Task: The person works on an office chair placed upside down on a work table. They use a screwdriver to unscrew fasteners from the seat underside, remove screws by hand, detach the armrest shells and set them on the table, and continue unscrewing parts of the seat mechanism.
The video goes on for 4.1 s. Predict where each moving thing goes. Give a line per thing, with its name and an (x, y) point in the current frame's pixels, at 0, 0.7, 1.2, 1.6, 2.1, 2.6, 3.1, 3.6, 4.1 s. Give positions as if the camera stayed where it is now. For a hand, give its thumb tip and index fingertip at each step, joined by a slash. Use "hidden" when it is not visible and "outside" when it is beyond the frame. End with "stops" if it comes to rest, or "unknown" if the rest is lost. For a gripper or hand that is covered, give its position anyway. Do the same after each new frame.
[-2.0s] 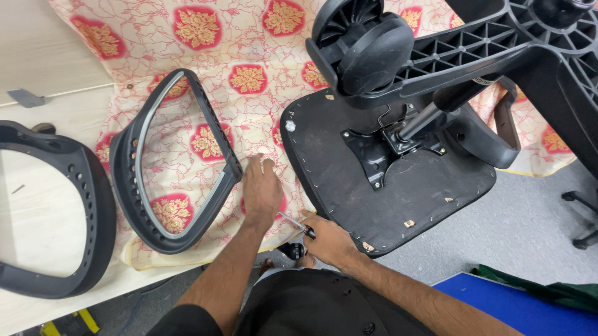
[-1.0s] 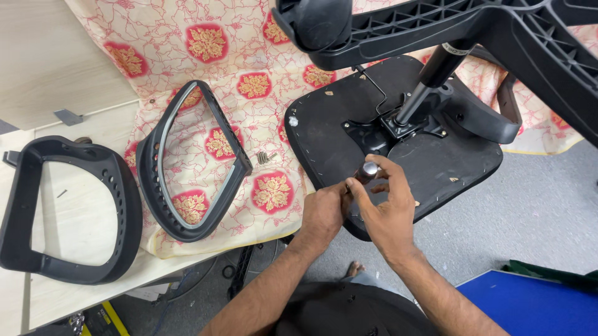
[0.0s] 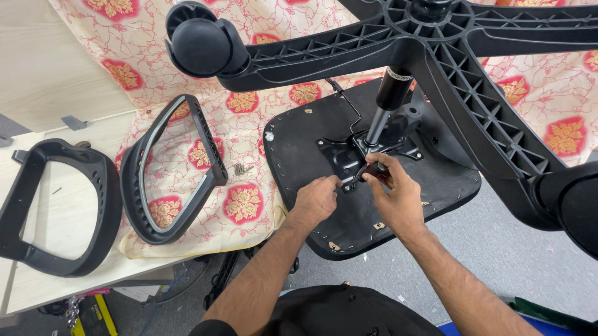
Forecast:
screwdriver with red and black handle: (372, 171) (366, 166) (372, 169) (369, 191) (375, 182) (379, 192) (387, 192) stops
left hand: (333, 195)/(338, 184) (332, 196)/(336, 185) (339, 190)/(344, 181) (339, 186)/(343, 184) (340, 187)/(341, 183) (336, 184)/(344, 184) (334, 186)/(340, 187) (337, 184)/(341, 185) (339, 180)/(341, 181)
right hand: (366, 177)/(370, 156) (359, 174)/(364, 151) (362, 171)/(367, 158) (368, 192)/(381, 202) (380, 191)/(377, 176) (379, 201)/(383, 187) (384, 201)/(392, 189) (386, 199)/(394, 189) (385, 196)/(394, 188)

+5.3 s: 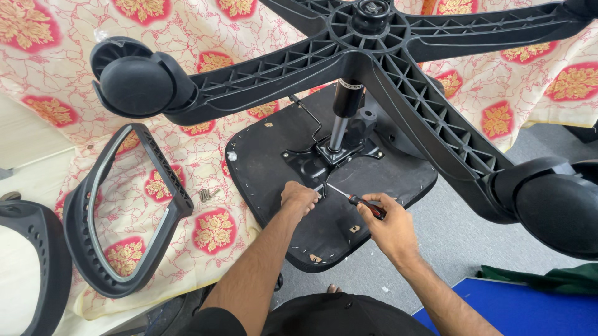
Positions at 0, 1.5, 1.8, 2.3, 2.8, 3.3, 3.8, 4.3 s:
screwdriver with red and black handle: (361, 203) (363, 206) (360, 202) (359, 186) (346, 180) (344, 175) (340, 162) (340, 153)
left hand: (316, 196)/(313, 201) (322, 199)/(319, 196) (323, 197)/(319, 193) (325, 195)/(320, 183) (322, 197)/(321, 182) (328, 201)/(325, 188) (339, 180)/(338, 155) (337, 167)/(338, 143)
right hand: (360, 208)/(365, 203) (365, 212)/(370, 207) (361, 210)/(366, 201) (351, 197)/(363, 173) (340, 191)/(346, 167) (345, 180)/(350, 154) (337, 169)/(343, 144) (341, 158)/(345, 136)

